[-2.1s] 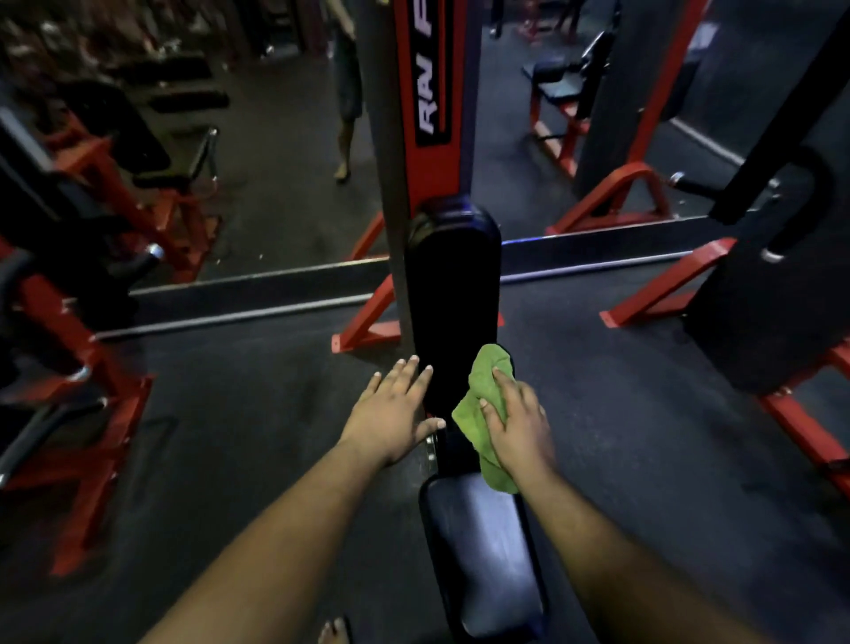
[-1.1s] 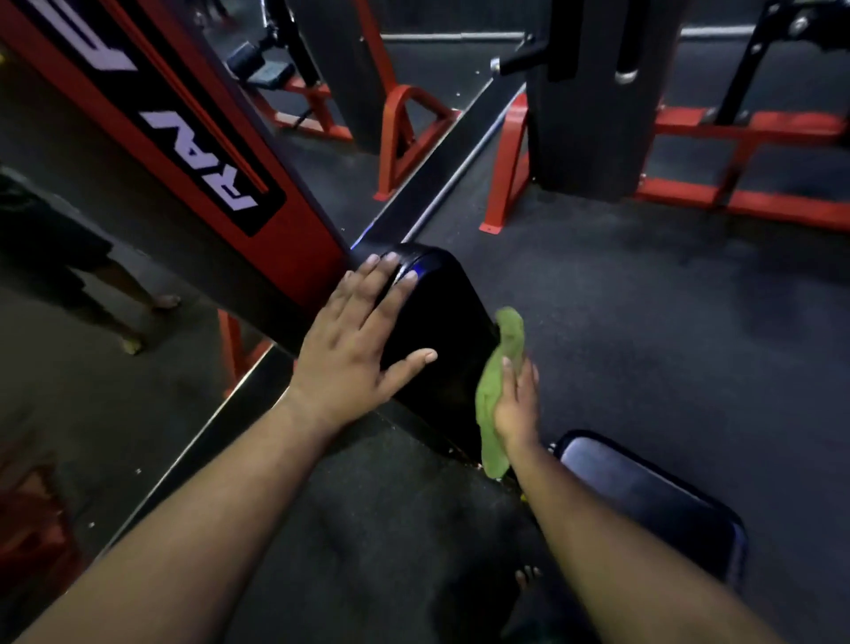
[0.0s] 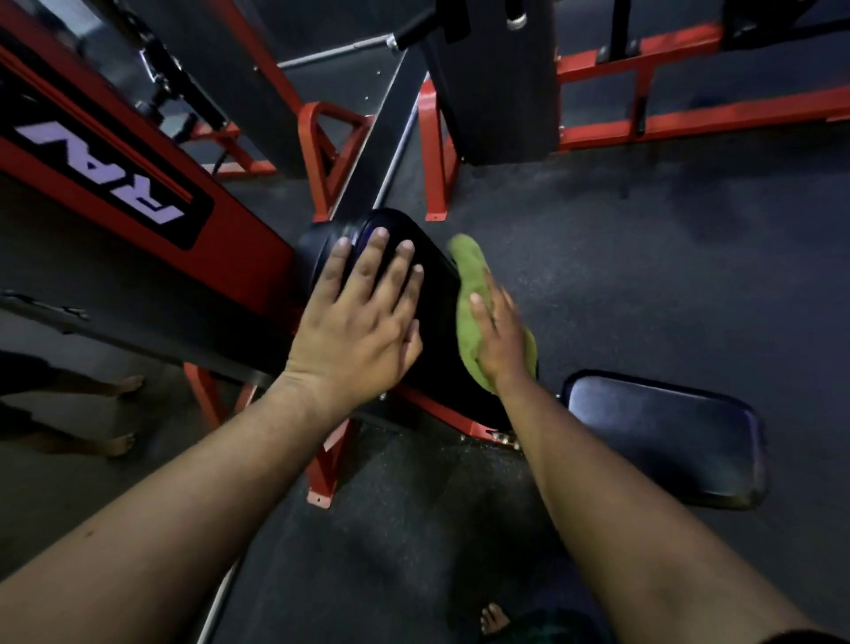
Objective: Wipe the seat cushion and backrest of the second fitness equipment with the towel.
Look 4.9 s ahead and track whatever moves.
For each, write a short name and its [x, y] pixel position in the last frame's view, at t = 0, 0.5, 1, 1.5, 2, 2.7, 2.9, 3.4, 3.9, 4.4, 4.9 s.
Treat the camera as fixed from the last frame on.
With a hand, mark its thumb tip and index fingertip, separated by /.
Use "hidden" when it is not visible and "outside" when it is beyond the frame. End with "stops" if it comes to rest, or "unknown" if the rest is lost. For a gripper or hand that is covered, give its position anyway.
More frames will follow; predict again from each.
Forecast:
green and dark grey towel: [478, 316] [485, 411] [563, 457] outside outside hidden hidden hidden hidden hidden hidden
left hand: [409, 315]/[406, 259] [409, 317]/[403, 256] [491, 480]/[419, 414] outside outside unknown
right hand: [479, 304]/[488, 281] [491, 377]/[507, 355] [544, 452]/[541, 389] outside/[551, 589] outside unknown

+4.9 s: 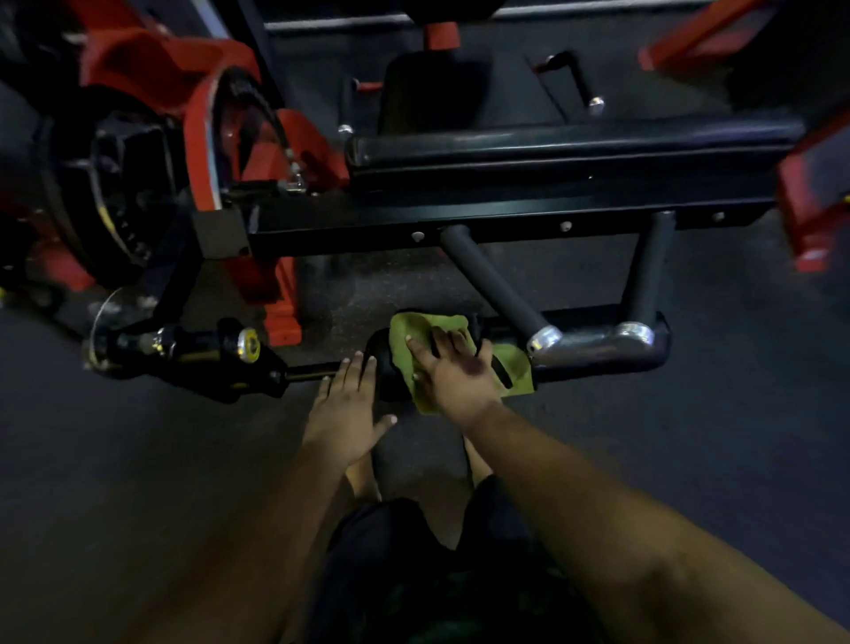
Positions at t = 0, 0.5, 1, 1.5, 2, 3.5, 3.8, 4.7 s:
green and dark grey towel: [449, 359] [500, 346] [550, 338] [501, 344] [507, 348] [472, 359] [608, 333] [584, 332]
left hand: [396, 412]/[367, 353] [401, 411]/[393, 342] [410, 420]/[412, 339] [406, 398]/[414, 318] [407, 409]/[403, 332] [412, 409]/[399, 334] [415, 394]/[401, 324] [409, 398]/[398, 323]
right hand: [421, 366]/[413, 330] [484, 344]/[504, 318] [522, 358]/[542, 321] [473, 349]/[491, 330] [483, 364]/[500, 339] [448, 378]/[457, 346] [592, 338]/[620, 321] [536, 347]/[566, 328]

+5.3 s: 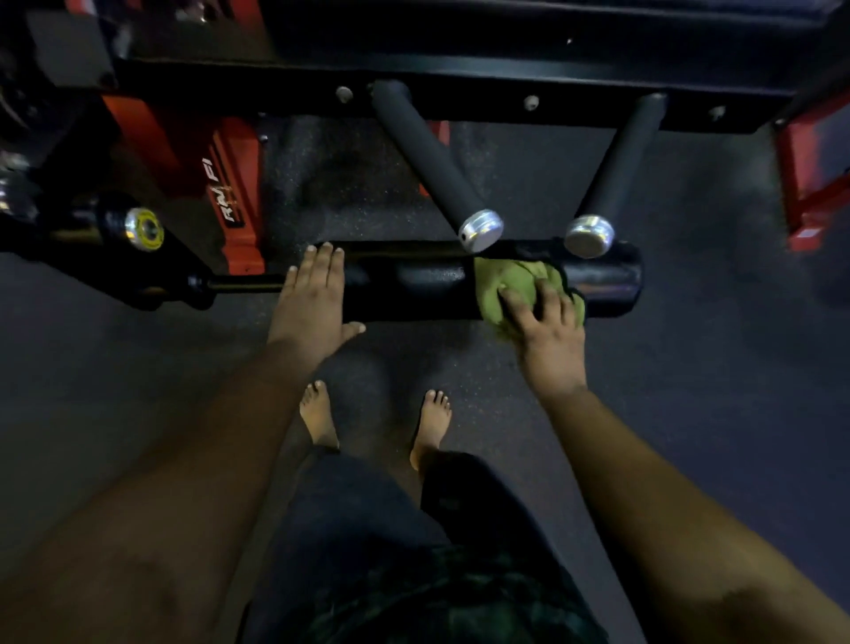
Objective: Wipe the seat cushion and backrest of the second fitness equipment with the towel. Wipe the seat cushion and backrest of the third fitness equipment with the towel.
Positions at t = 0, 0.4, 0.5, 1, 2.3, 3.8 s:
green and dark grey towel: [523, 292] [493, 380] [495, 422] [685, 554] outside outside
left hand: [366, 331]/[336, 252] [447, 419]/[419, 329] [456, 448]/[435, 352] [617, 555]/[612, 437] outside outside
right hand: [522, 340]/[508, 292] [533, 401]/[535, 365] [540, 437]/[551, 402] [741, 544]/[751, 498] outside outside

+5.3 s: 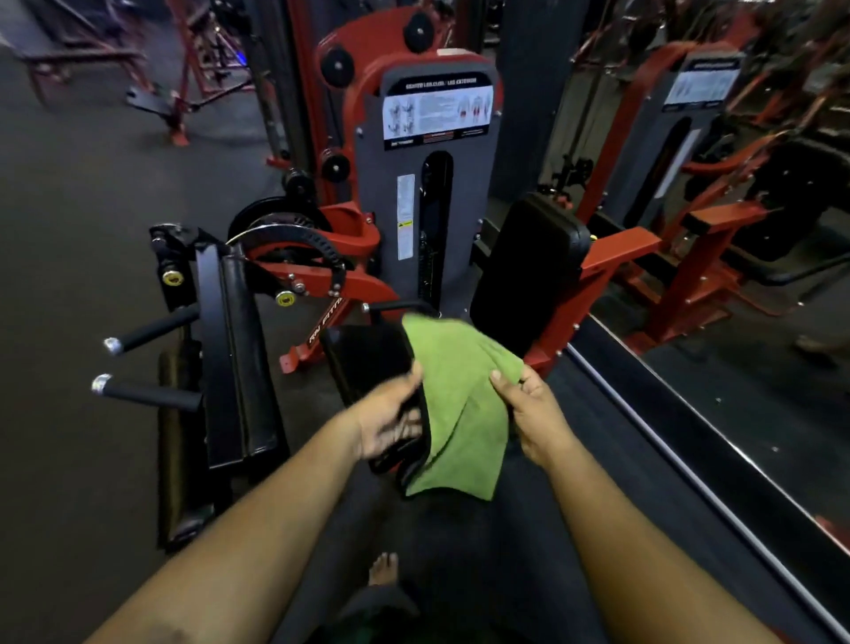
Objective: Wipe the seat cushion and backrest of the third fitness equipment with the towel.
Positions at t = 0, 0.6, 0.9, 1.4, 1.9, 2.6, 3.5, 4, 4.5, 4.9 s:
green and dark grey towel: [458, 402] [453, 367] [440, 343] [435, 355] [437, 342] [440, 341] [470, 372] [469, 382] [450, 385] [442, 335]
left hand: [426, 365]/[444, 378] [429, 375]/[427, 352] [411, 334]/[411, 327] [396, 372]/[393, 362] [397, 361]/[383, 346] stops
right hand: [489, 376]/[487, 363] [479, 376]/[478, 348] [466, 332]/[469, 326] [437, 370]/[443, 364] [421, 343]/[433, 332] [423, 358]/[432, 343] [449, 372]/[470, 363] [453, 387]/[473, 376] [435, 388]/[449, 384] [422, 336]/[437, 332]

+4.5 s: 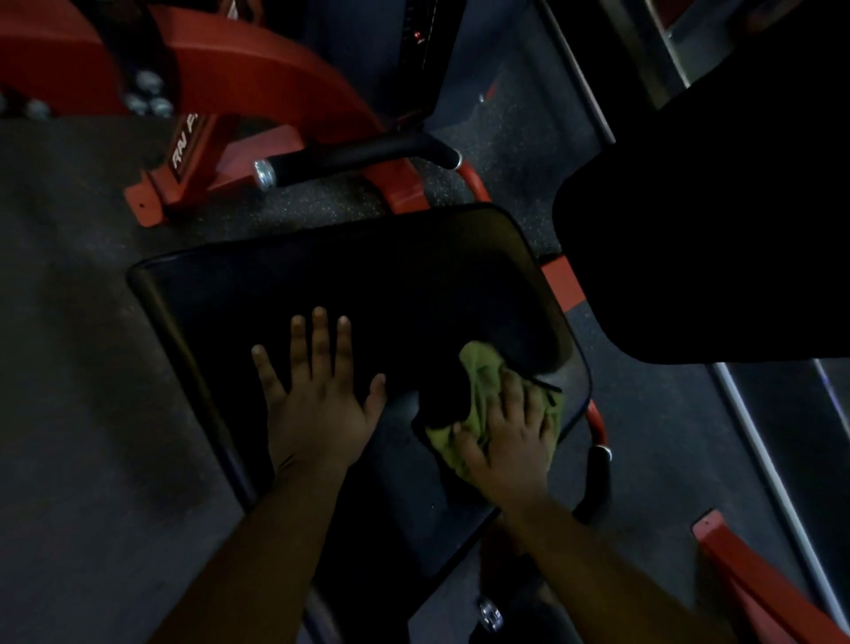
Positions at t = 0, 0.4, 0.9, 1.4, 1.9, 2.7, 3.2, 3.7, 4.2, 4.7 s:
green and dark grey towel: [493, 409] [476, 254] [412, 263] [329, 335] [285, 378] [249, 386] [393, 411] [522, 398] [509, 395] [492, 429]
left hand: [378, 373]/[334, 321] [375, 373]/[333, 320] [371, 370]/[310, 314] [337, 482]/[256, 468] [340, 487]/[249, 479] [373, 625]/[299, 606] [378, 643]/[296, 610] [398, 588]/[342, 546] [415, 518]/[352, 478] [420, 520]/[355, 477]
right hand: [461, 427]/[485, 389] [429, 261]/[460, 236] [368, 279]/[388, 241] [299, 393]/[286, 329] [287, 433]/[237, 375] [238, 446]/[213, 368] [379, 465]/[362, 391] [511, 441]/[511, 372] [501, 440]/[510, 387] [507, 486]/[490, 444]

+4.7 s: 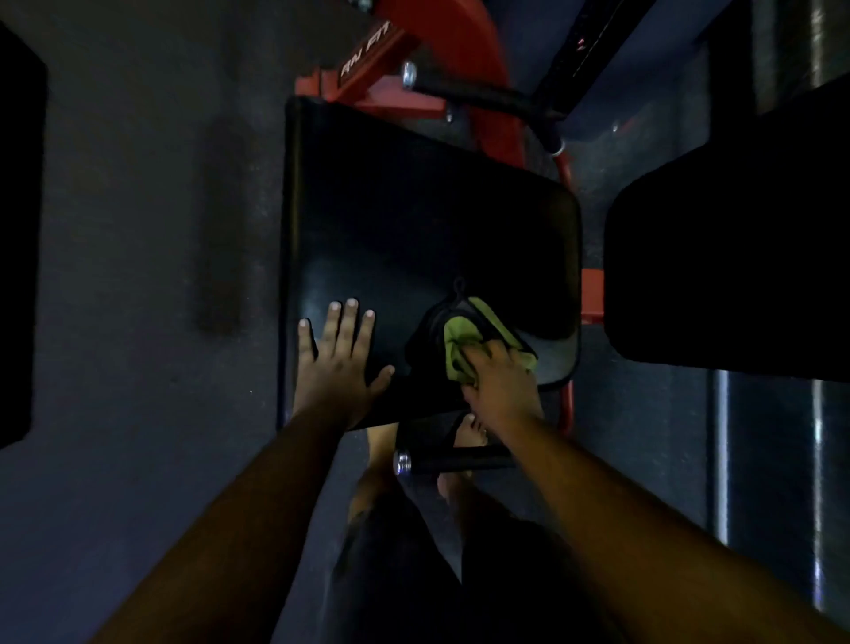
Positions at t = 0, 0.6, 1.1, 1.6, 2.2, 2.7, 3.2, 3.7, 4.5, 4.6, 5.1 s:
green and dark grey towel: [475, 343] outside outside outside outside outside [831, 207] [749, 299] [644, 294] [660, 312] [646, 401]
left hand: [390, 368]/[362, 315] [579, 383]/[546, 277] outside/[828, 203] outside/[830, 213] [835, 329]/[764, 232] [746, 339]/[688, 266] [699, 348]/[653, 282] [636, 370]/[621, 302] [534, 376]/[534, 321] [524, 385]/[525, 329] [466, 440]/[442, 360]
right hand: [465, 389]/[468, 353] outside outside outside outside [808, 191]/[827, 81] [740, 276]/[731, 192] [697, 367]/[681, 291] [620, 359]/[601, 312] [643, 371]/[618, 330] [592, 415]/[583, 394]

